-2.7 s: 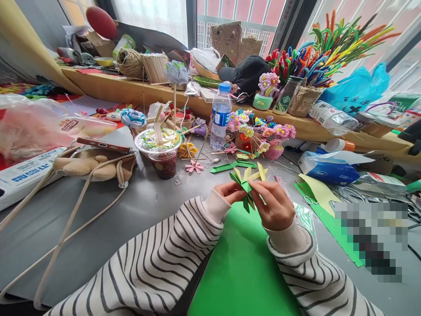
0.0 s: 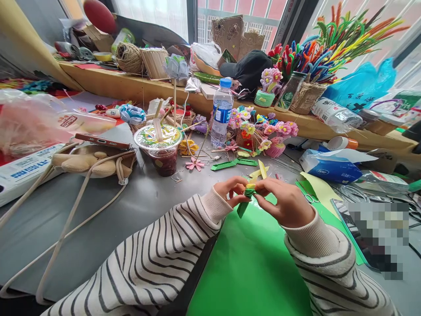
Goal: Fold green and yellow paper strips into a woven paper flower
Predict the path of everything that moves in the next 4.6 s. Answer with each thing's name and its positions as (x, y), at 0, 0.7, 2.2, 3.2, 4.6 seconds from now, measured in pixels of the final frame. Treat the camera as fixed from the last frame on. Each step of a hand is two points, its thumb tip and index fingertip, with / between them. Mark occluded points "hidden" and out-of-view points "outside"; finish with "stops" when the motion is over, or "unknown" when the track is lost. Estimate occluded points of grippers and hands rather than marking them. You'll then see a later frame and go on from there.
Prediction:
left hand: (252, 198)/(248, 188) (250, 193)/(242, 183) (248, 193)/(240, 185) (242, 195)/(244, 191) (249, 191)/(237, 183)
right hand: (256, 194)/(252, 192) (251, 189)/(245, 186) (251, 190)/(245, 185) (258, 195)/(258, 183) (255, 200)/(252, 186)

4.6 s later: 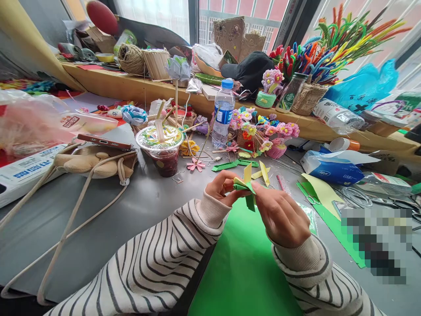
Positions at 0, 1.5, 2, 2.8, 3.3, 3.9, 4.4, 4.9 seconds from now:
left hand: (251, 192)/(239, 184) (248, 189)/(248, 175) (249, 193)/(251, 177) (251, 194)/(243, 181) (252, 193)/(243, 180) (246, 187)/(236, 179) (250, 196)/(244, 196) (249, 185)/(250, 188)
right hand: (257, 201)/(254, 188) (253, 191)/(254, 183) (255, 190)/(251, 184) (257, 189)/(250, 184) (256, 190)/(250, 186) (260, 188)/(259, 175) (260, 186)/(256, 194) (256, 198)/(256, 201)

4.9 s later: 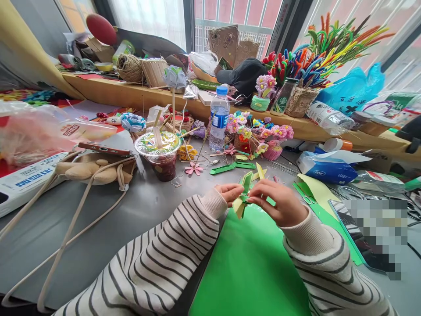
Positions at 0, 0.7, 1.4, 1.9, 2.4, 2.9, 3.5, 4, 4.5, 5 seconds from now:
green and yellow folded paper flower: (243, 195) (244, 202) (234, 186) (235, 187) (233, 185) (229, 181) (232, 183) stops
left hand: (244, 187)/(246, 190) (246, 198)/(254, 197) (234, 182)/(237, 183) (231, 184)/(237, 184) (230, 181)/(231, 178) (228, 176)/(227, 176) (230, 179)/(229, 182) (232, 178)/(231, 178) (234, 181)/(234, 178) (231, 179)/(234, 179)
right hand: (250, 200)/(251, 202) (255, 186)/(253, 183) (249, 209)/(244, 194) (248, 208)/(239, 198) (250, 202)/(241, 194) (248, 197)/(241, 193) (245, 198)/(240, 194) (248, 196)/(240, 194) (250, 194)/(245, 192) (244, 198)/(243, 196)

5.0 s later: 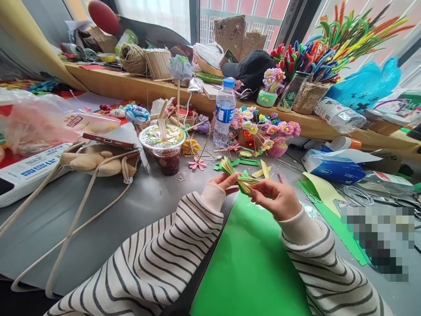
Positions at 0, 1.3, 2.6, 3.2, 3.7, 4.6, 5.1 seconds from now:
left hand: (237, 175)/(240, 175) (239, 175)/(228, 173) (249, 186)/(244, 184) (250, 189)/(243, 187) (248, 187)/(243, 185) (248, 188)/(242, 187) (246, 185)/(242, 183)
right hand: (250, 194)/(249, 192) (252, 188)/(250, 183) (253, 189)/(247, 180) stops

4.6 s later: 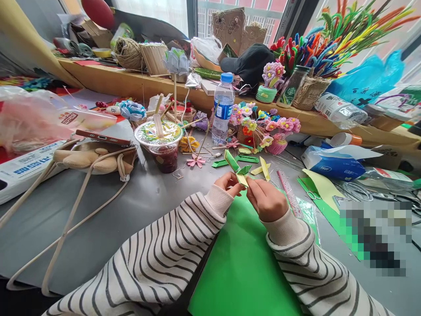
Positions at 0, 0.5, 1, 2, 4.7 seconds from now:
left hand: (247, 185)/(241, 184) (245, 182)/(240, 180) (247, 184)/(233, 175) (243, 182)/(240, 181) (244, 187)/(244, 184)
right hand: (249, 185)/(246, 178) (248, 184)/(246, 178) (249, 186)/(243, 179) (253, 186)/(246, 178) (253, 193)/(243, 185)

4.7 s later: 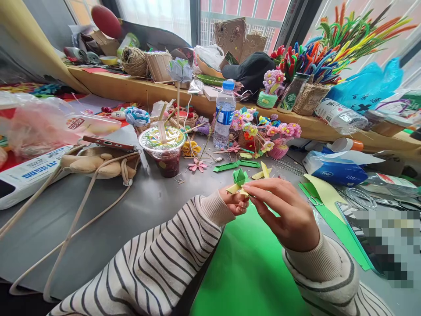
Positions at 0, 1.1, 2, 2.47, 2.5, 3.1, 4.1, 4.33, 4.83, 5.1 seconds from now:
green and yellow folded paper flower: (239, 183) (238, 178) (236, 174) (235, 179) (235, 179) (234, 182) (235, 179) (233, 180) (237, 180) (243, 175)
left hand: (246, 193)/(246, 189) (245, 196)/(242, 180) (245, 186)/(230, 175) (248, 191)/(235, 180) (248, 191)/(236, 181) (245, 195)/(236, 185) (245, 192)/(239, 185) (244, 192)/(238, 185) (248, 193)/(240, 186) (252, 192)/(243, 181)
right hand: (254, 200)/(244, 192) (256, 200)/(244, 194) (250, 195)/(245, 184) (248, 193)/(245, 188) (248, 193)/(245, 189) (246, 195)/(243, 195) (249, 194)/(244, 191) (247, 195)/(242, 194) (248, 194)/(245, 194) (252, 189)/(250, 188)

